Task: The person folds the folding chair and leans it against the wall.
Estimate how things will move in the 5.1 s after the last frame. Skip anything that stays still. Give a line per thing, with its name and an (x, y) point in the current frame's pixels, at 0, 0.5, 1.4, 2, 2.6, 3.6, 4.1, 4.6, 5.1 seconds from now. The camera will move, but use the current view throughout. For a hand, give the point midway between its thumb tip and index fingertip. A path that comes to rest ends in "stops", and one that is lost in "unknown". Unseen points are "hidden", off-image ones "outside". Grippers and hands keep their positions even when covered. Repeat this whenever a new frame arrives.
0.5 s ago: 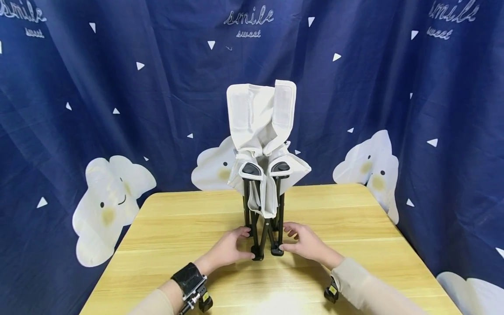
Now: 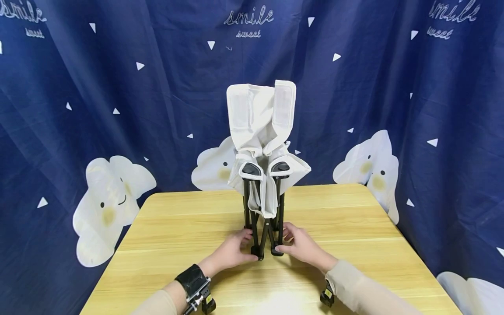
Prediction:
white folding chair with black legs: (264, 168) (264, 168) (265, 167) (264, 167) (264, 168) (263, 160) (263, 157) (262, 153) (261, 151)
left hand: (254, 247) (257, 251) (258, 254) (258, 255) (257, 254) (257, 244) (257, 239) (256, 235) (256, 231)
right hand: (276, 239) (274, 240) (273, 243) (272, 245) (272, 245) (271, 235) (271, 230) (270, 226) (270, 222)

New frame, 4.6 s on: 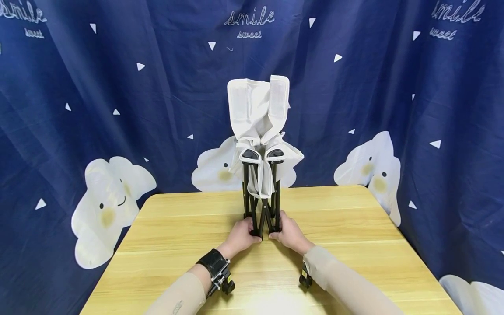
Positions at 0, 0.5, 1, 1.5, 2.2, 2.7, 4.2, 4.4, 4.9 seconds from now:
white folding chair with black legs: (262, 155) (262, 152) (262, 149) (261, 146) (260, 143) (261, 142) (260, 141) stops
left hand: (257, 238) (257, 233) (257, 228) (256, 223) (256, 218) (255, 218) (255, 199) (255, 197) (255, 193)
right hand: (270, 229) (270, 225) (270, 221) (270, 215) (269, 211) (269, 210) (271, 194) (270, 193) (270, 190)

